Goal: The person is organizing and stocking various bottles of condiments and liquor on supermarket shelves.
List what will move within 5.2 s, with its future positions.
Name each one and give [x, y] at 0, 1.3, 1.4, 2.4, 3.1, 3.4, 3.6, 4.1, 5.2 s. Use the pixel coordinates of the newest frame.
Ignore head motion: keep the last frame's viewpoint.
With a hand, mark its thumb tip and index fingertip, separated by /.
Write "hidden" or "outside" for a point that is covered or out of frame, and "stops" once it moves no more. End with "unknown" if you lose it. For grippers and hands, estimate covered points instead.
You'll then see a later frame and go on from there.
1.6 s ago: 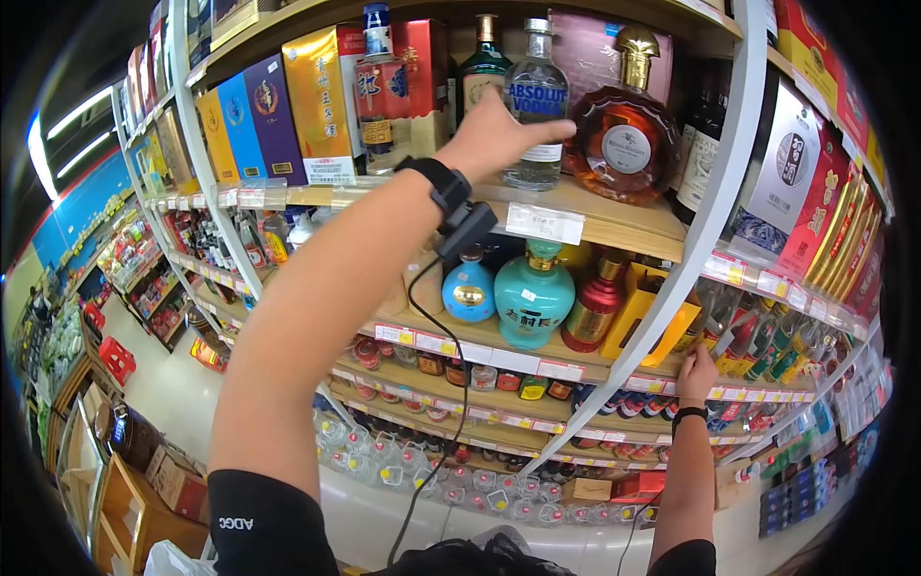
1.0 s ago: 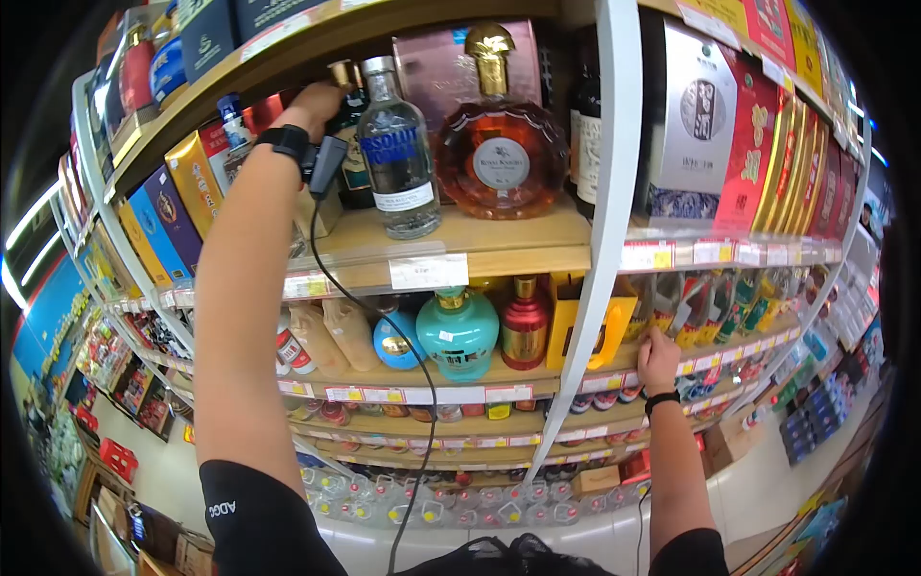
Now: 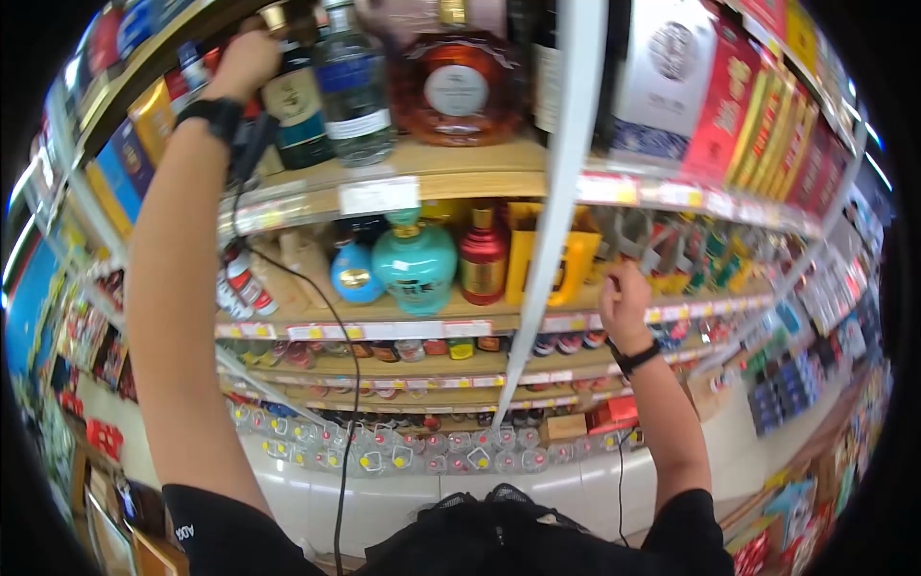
dark green liquor bottle with gold cap: [295, 104] hidden hidden [225, 130] [235, 129] stops

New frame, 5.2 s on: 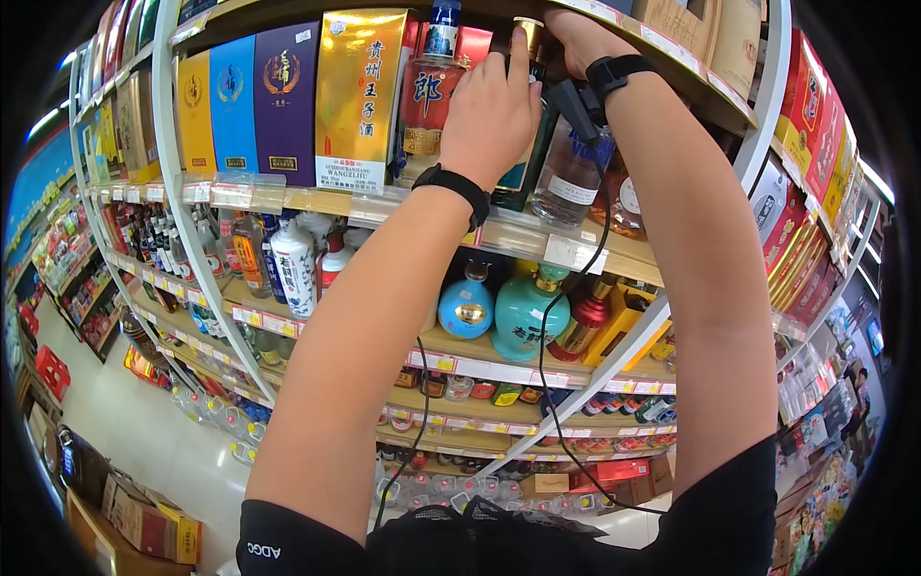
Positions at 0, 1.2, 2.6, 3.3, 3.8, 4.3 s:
dark green liquor bottle with gold cap: [524, 144] [536, 152] [533, 136] [530, 138] [539, 144] [522, 164]
left hand: [536, 87]/[520, 33] [553, 100]/[544, 40] [556, 122]/[557, 76] [557, 127]/[559, 80] [564, 130]/[563, 83] [560, 136]/[554, 83]
right hand: [530, 10]/[518, 14] [574, 36]/[559, 63] [584, 197]/[575, 119] [579, 198]/[572, 116] [585, 195]/[572, 119] [588, 181]/[588, 132]

